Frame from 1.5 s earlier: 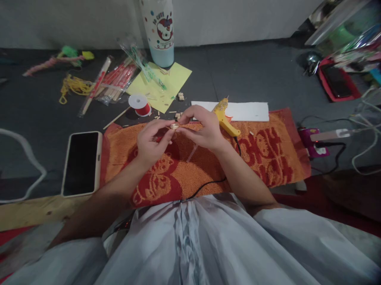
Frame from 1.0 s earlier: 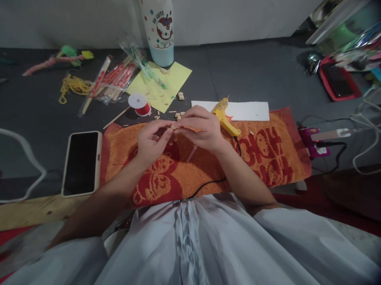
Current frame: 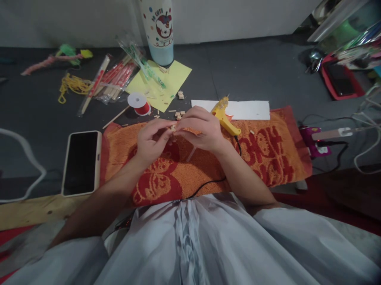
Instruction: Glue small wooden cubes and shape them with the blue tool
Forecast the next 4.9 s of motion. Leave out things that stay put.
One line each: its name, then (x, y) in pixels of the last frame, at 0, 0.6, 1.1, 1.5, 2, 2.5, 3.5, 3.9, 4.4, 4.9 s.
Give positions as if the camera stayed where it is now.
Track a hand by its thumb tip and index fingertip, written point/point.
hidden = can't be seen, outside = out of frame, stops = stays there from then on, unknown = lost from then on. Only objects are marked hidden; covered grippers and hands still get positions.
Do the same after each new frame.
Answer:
small glued wooden cube piece: (174, 128) (173, 129) (174, 129) (175, 128) (164, 117) (166, 118) (172, 124) (172, 123) (174, 127) (174, 128)
left hand: (173, 130)/(176, 124) (173, 131)/(177, 125) (174, 130)/(176, 125) (174, 131)/(175, 126) (163, 118)/(164, 118) (167, 115)/(168, 121) (174, 124)/(167, 125) (174, 130)/(170, 122) (175, 133)/(166, 116) (175, 132)/(163, 117)
right hand: (177, 134)/(173, 128) (176, 135)/(175, 131) (177, 132)/(181, 133) (176, 131)/(181, 132) (180, 120)/(181, 123) (181, 117)/(184, 116) (212, 93)/(207, 101) (183, 117)/(183, 121) (184, 127)/(170, 124) (178, 127)/(172, 127)

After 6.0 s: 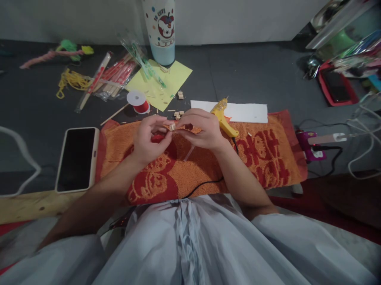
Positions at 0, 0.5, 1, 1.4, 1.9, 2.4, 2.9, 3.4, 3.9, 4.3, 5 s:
left hand: (172, 135)/(165, 120) (171, 135)/(167, 121) (170, 134)/(167, 124) (172, 132)/(163, 125) (173, 126)/(165, 121) (172, 125)/(169, 119) (170, 127)/(171, 124) stops
right hand: (176, 130)/(174, 130) (179, 127)/(173, 131) (179, 126)/(174, 131) (179, 128)/(176, 132) (182, 117)/(175, 118) (176, 123)/(173, 120) (174, 127)/(172, 126) stops

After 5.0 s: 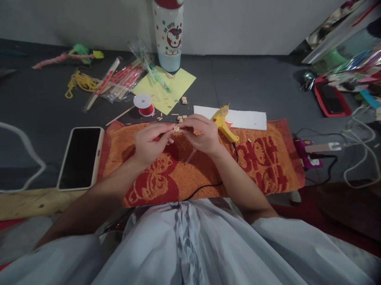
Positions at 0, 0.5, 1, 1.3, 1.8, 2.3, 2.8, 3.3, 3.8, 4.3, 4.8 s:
small glued wooden cube piece: (177, 128) (177, 128) (177, 126) (177, 128) (178, 131) (176, 129) (177, 130) (174, 130) (175, 131) (176, 130) (170, 124)
left hand: (174, 131)/(176, 128) (177, 132)/(178, 125) (177, 128)/(178, 124) (178, 130)/(178, 126) (178, 131)/(177, 130) (177, 130)/(176, 127) (177, 131)/(177, 129) (177, 131)/(176, 127) (179, 132)/(176, 130) (179, 133)/(176, 130) (171, 123)/(170, 121)
right hand: (179, 129)/(178, 128) (182, 129)/(181, 132) (183, 130)/(179, 128) (182, 129)/(177, 131) (182, 130)/(178, 134) (182, 130)/(178, 131) (182, 129)/(178, 133) (183, 129)/(179, 132) (184, 129)/(177, 133) (185, 128)/(181, 133) (196, 113)/(196, 120)

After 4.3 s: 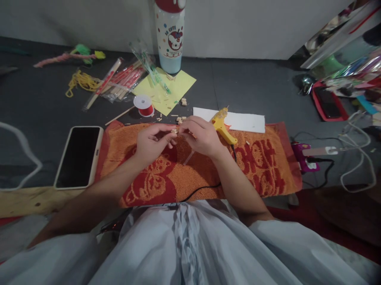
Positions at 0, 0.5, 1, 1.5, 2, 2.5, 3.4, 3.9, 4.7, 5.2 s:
small glued wooden cube piece: (174, 131) (169, 125) (176, 131) (179, 142) (180, 137) (181, 137) (182, 138) (177, 128) (178, 127) (180, 125)
left hand: (178, 134)/(175, 131) (170, 124)/(169, 122) (175, 132)/(175, 129) (181, 143)/(180, 141) (182, 140)/(181, 136) (181, 140)/(181, 137) (180, 141)/(182, 137) (173, 131)/(173, 125) (167, 132)/(174, 130) (169, 134)/(176, 124)
right hand: (184, 129)/(180, 134) (195, 115)/(195, 121) (194, 120)/(191, 115) (193, 122)/(190, 123) (189, 124)/(188, 127) (187, 126)/(187, 129) (189, 124)/(188, 127) (183, 132)/(177, 131) (181, 134)/(180, 133) (184, 128)/(179, 127)

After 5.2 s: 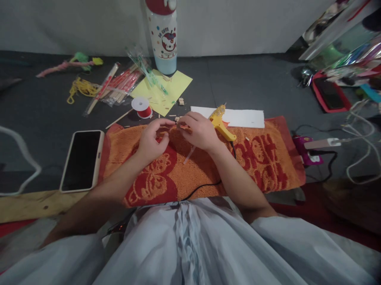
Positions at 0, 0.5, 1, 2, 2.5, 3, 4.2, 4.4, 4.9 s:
small glued wooden cube piece: (178, 124) (182, 122) (187, 120) stops
left hand: (167, 135)/(173, 124) (163, 136)/(176, 126) (160, 136)/(172, 123) (161, 133)/(171, 123) (161, 133)/(172, 124) (162, 134)/(172, 124) (162, 135)/(173, 127) (163, 136)/(174, 134) (164, 137)/(174, 139)
right hand: (182, 127)/(177, 126) (187, 121)/(183, 121) (191, 121)/(186, 123) (203, 117)/(191, 115) (202, 118)/(189, 117) (200, 120)/(189, 118) stops

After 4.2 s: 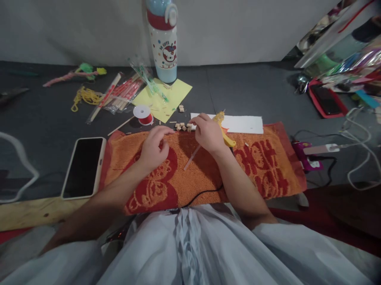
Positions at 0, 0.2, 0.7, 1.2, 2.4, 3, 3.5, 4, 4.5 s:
left hand: (164, 141)/(174, 134) (164, 142)/(175, 140) (165, 143)/(175, 145) (166, 145)/(175, 149) (165, 145)/(174, 150) (165, 145)/(173, 150) (165, 146)/(174, 151) (167, 147)/(174, 151) (168, 145)/(172, 148)
right hand: (200, 126)/(189, 124) (199, 126)/(189, 125) (199, 126)/(188, 125) (195, 127)/(187, 127) (188, 127)/(183, 125) (193, 125)/(185, 124) (197, 126)/(188, 125) (200, 126)/(195, 126) (211, 140)/(212, 147)

